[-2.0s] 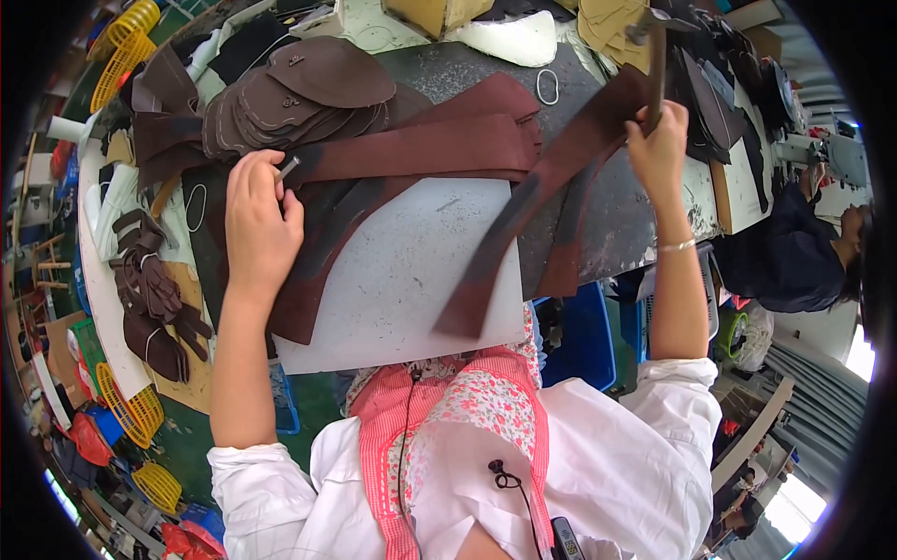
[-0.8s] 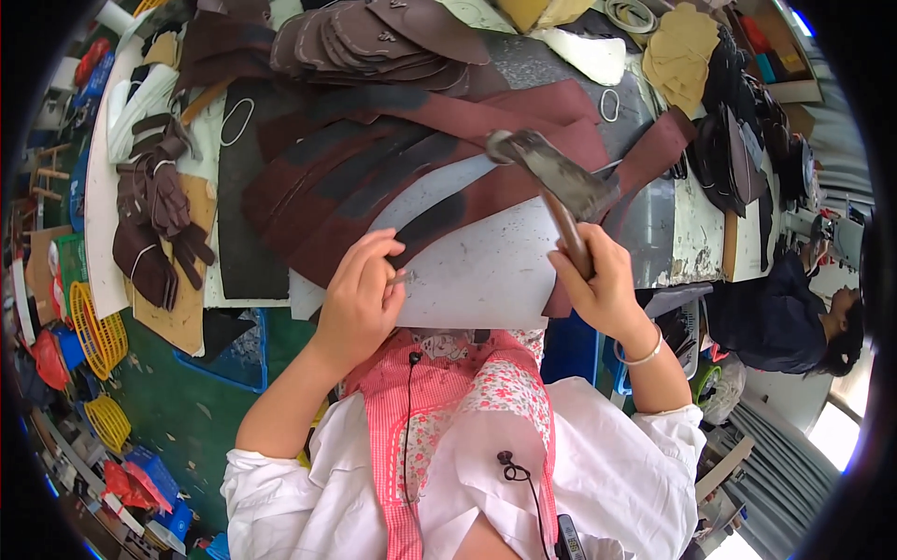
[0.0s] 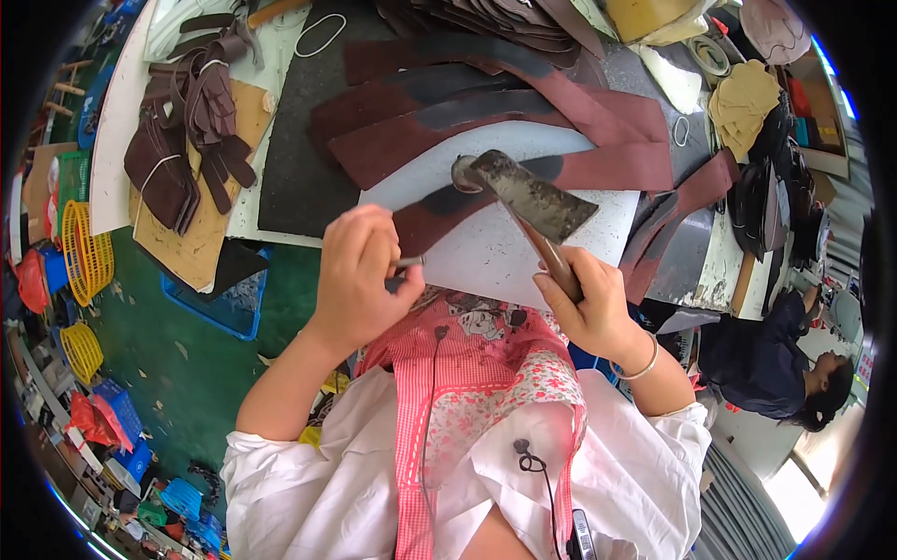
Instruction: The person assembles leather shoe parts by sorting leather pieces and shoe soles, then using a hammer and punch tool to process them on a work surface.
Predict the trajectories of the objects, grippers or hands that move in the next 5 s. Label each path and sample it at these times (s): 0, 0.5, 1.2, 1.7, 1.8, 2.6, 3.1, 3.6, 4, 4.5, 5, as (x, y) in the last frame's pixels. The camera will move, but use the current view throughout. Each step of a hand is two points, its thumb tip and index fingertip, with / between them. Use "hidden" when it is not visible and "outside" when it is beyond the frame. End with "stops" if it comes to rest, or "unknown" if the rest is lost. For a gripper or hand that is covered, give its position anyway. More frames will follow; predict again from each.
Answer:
metal hammer with wooden handle: (533, 217) (496, 260) (545, 224) (621, 264) (622, 323) (536, 304) (657, 334) (547, 325) (523, 311) (571, 324) (609, 277)
thin metal punch: (405, 262) (354, 258) (372, 257) (375, 247) (389, 255) (385, 221) (404, 209) (419, 209) (431, 209) (446, 209) (427, 183)
reddish-brown leather strip with dark patch: (513, 171) (499, 176) (532, 166) (527, 164) (522, 166) (508, 172) (494, 176) (506, 172) (508, 170) (525, 166) (542, 163)
left hand: (413, 266)/(390, 263) (377, 259)/(375, 254) (387, 262)/(382, 252) (390, 254)/(386, 249) (395, 260)/(397, 255) (408, 240)/(406, 233) (420, 225)/(415, 218) (425, 239)/(430, 232) (433, 226)/(432, 219) (440, 218)/(441, 205) (442, 199)/(437, 190)
right hand: (541, 283)/(556, 270) (535, 299)/(532, 272) (548, 305)/(543, 267) (556, 307)/(566, 277) (555, 313)/(565, 291) (553, 307)/(561, 284) (583, 305)/(589, 287) (558, 312)/(564, 283) (555, 298)/(560, 288) (549, 293)/(554, 284) (579, 285)/(581, 261)

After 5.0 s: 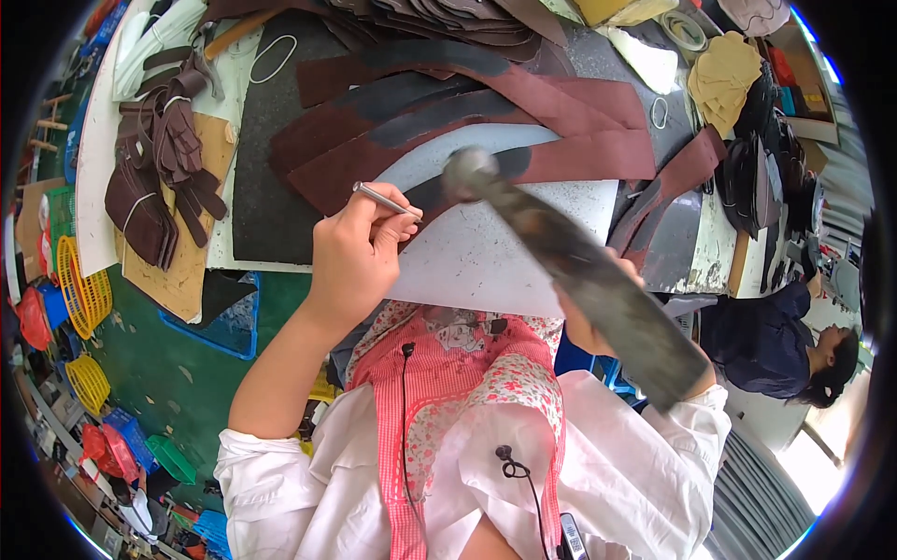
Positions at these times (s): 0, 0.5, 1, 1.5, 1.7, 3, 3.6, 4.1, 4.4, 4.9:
metal hammer with wooden handle: (586, 277) (586, 305) (531, 300) (699, 260) (540, 286) (643, 267) (653, 251) (634, 299) (598, 302) (673, 263)
thin metal punch: (385, 202) (397, 202) (414, 188) (421, 186) (425, 178) (455, 162) (465, 155) (488, 167) (509, 169) (486, 150)
reddish-brown leather strip with dark patch: (505, 164) (503, 161) (500, 163) (486, 168) (502, 164) (483, 169) (503, 161) (513, 161) stops
left hand: (402, 215)/(395, 207) (415, 221)/(417, 208) (431, 206)/(430, 197) (439, 198)/(433, 186) (441, 195)/(436, 185) (473, 174)/(473, 166) (477, 174)/(481, 160) (490, 176)/(501, 165) (500, 176)/(507, 165) (498, 170)/(500, 155)
right hand: (554, 289)/(554, 264) (550, 283)/(558, 279) (557, 289)/(559, 268) (585, 288)/(603, 268) (568, 284)/(568, 270) (604, 280)/(612, 256) (610, 275)/(610, 265) (590, 285)/(604, 263) (588, 285)/(595, 271) (632, 272)/(631, 279)

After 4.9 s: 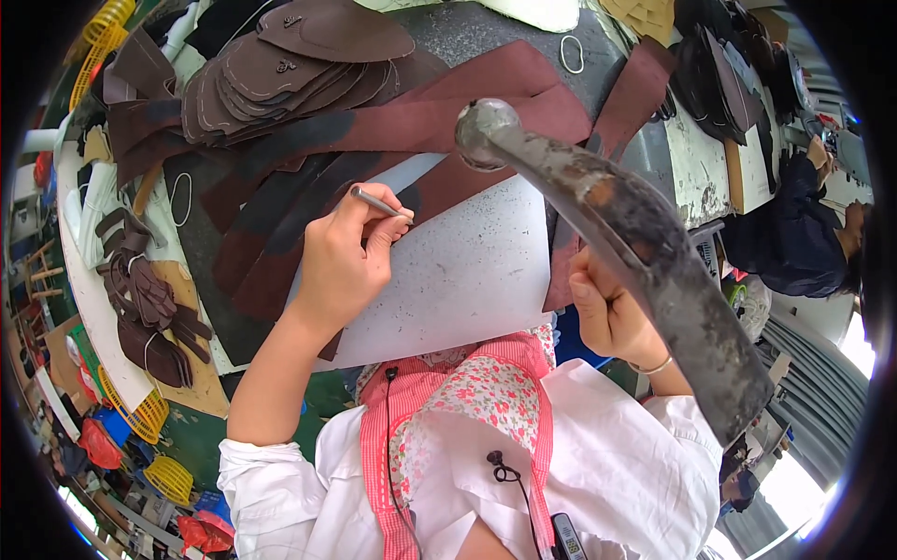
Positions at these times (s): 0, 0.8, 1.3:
metal hammer with wooden handle: (631, 245) (485, 291) (673, 272)
thin metal punch: (378, 204) (405, 201) (409, 188)
left hand: (401, 216)/(392, 205) (413, 215)/(412, 204) (425, 203)/(423, 191)
right hand: (580, 272)/(583, 278) (550, 300)/(547, 276) (585, 284)/(594, 255)

